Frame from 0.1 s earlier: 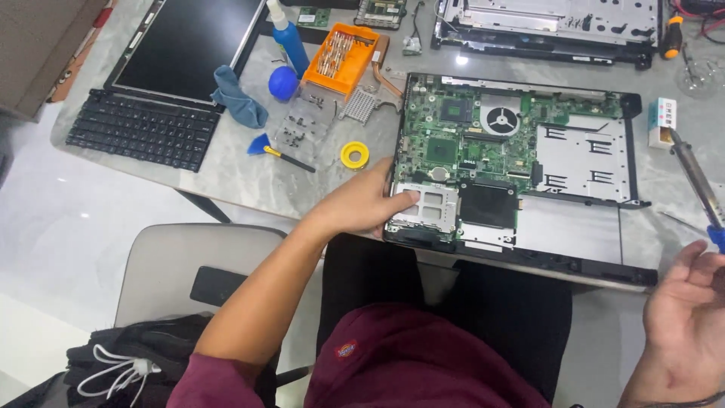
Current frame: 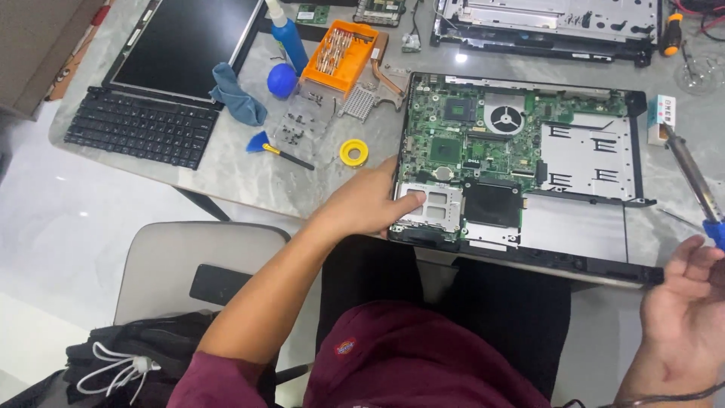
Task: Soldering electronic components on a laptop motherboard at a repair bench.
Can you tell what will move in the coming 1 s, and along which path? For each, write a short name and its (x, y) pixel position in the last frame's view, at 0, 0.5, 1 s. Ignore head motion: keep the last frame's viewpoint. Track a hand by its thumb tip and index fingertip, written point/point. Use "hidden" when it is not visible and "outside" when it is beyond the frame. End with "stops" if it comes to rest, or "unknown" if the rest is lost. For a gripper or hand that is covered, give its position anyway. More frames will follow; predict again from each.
yellow spool of solder wick: (353, 153) (353, 153) (362, 117)
left hand: (425, 198)/(413, 173) (357, 169)/(357, 138) (370, 138)/(361, 74)

